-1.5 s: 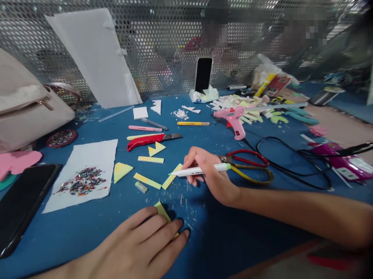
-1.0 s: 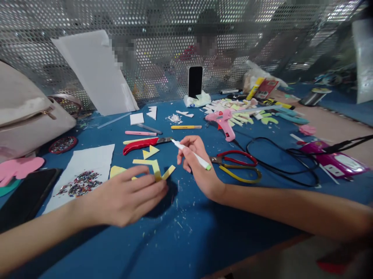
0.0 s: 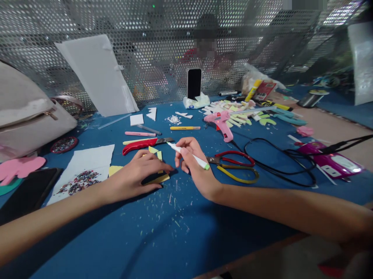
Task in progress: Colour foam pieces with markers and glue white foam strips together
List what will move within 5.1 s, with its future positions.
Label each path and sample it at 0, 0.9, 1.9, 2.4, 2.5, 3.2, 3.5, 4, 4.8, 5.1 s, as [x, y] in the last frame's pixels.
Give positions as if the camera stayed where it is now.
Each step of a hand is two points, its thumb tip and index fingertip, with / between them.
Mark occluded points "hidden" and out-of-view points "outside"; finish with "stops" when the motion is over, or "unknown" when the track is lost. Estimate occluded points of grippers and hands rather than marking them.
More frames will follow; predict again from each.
white marker with green end: [189, 156] [181, 178] [181, 194] [182, 199] [183, 198] [184, 194] [183, 188] stops
yellow foam strip: [159, 180] [162, 211] stops
left hand: [163, 183]/[173, 172] [141, 241]/[160, 235] [146, 227]/[160, 223] [147, 236]/[161, 225] [147, 238]/[161, 225] [149, 231]/[163, 223] [148, 233]/[162, 223] stops
right hand: [181, 145]/[178, 147] [159, 177]/[167, 196] [163, 192]/[164, 195] [166, 194]/[163, 196] [167, 195]/[162, 194] [163, 199]/[164, 200] [160, 196]/[166, 197] stops

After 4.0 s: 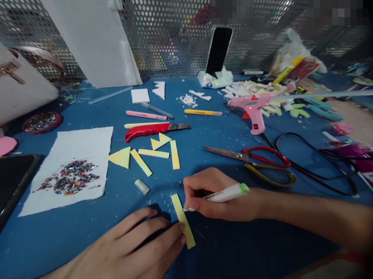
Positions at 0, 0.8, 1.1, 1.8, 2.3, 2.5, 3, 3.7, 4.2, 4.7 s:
white marker with green end: [218, 198] [218, 198] [217, 196] [217, 198] [223, 206] [225, 210] [231, 224] [243, 232] [240, 243] [240, 245]
yellow foam strip: [183, 221] [183, 221] [183, 221] [183, 222] [183, 221] [184, 222] [189, 230] [189, 233] stops
left hand: [172, 263]/[187, 242] [172, 264]/[187, 246] [173, 264]/[186, 243] [173, 265]/[186, 242] [174, 272]/[188, 244] [173, 268]/[186, 244] [174, 277]/[189, 244] [169, 277]/[188, 247] [168, 274]/[187, 246] [168, 273]/[188, 246]
right hand: [184, 207]/[193, 205] [184, 206]/[195, 206] [185, 205]/[195, 207] [186, 206]/[196, 208] [188, 214]/[201, 216] [190, 219]/[202, 221] [197, 233]/[210, 230] [203, 251]/[218, 250] [204, 255]/[218, 257] [203, 255]/[219, 255]

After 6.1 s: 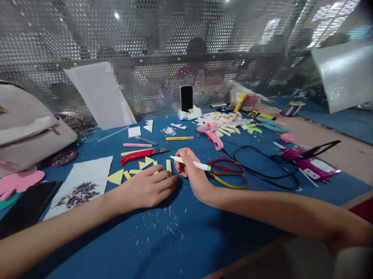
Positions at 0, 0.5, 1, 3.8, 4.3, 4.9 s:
white marker with green end: [191, 163] [188, 167] [173, 203] hidden [182, 152] [182, 152]
translucent marker cap: [131, 197] [132, 199] [142, 203] hidden hidden hidden
yellow foam strip: [157, 172] [169, 172] stops
left hand: [168, 188]/[173, 187] [125, 200]/[134, 197] [141, 202]/[144, 202] unknown
right hand: [180, 150]/[179, 159] [175, 156]/[176, 163] [156, 210]/[156, 205] [168, 143]/[164, 140] [105, 74]/[103, 80] [133, 54]/[128, 65]

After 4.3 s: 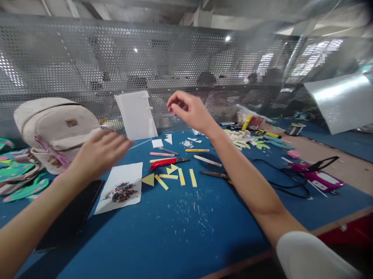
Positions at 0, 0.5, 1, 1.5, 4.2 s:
left hand: [125, 161]/[129, 153] [124, 144]/[124, 138] [122, 128]/[121, 123] [123, 115]/[120, 112] [131, 138]/[132, 133]
right hand: [173, 106]/[169, 109] [187, 95]/[184, 102] [188, 96]/[185, 102] [186, 100]/[183, 106] [141, 145]/[139, 140]

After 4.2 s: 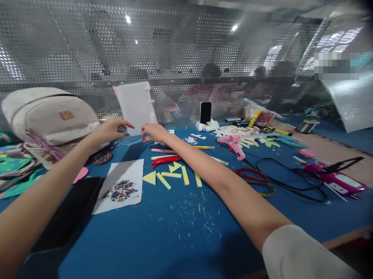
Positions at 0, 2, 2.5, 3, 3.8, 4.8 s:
left hand: [132, 133]/[132, 128] [129, 133]/[128, 128] [113, 118]/[114, 115] [132, 144]/[135, 142] [123, 125]/[124, 122] [118, 126]/[115, 123]
right hand: [143, 141]/[140, 135] [146, 144]/[145, 139] [149, 141]/[150, 136] unknown

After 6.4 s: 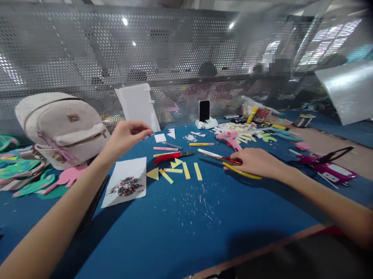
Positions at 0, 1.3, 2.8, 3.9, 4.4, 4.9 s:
large yellow foam triangle: [153, 174] [153, 174] [154, 174] [158, 188] [157, 185] hidden
left hand: [152, 131]/[151, 131] [154, 167]/[153, 171] [160, 177]/[160, 165] [163, 196]/[165, 175] [158, 191]/[165, 177] [157, 193]/[169, 184]
right hand: [224, 167]/[239, 169] [188, 160]/[187, 163] [222, 155]/[219, 153] [209, 162]/[207, 164] [206, 162]/[205, 165] [193, 170]/[190, 168]

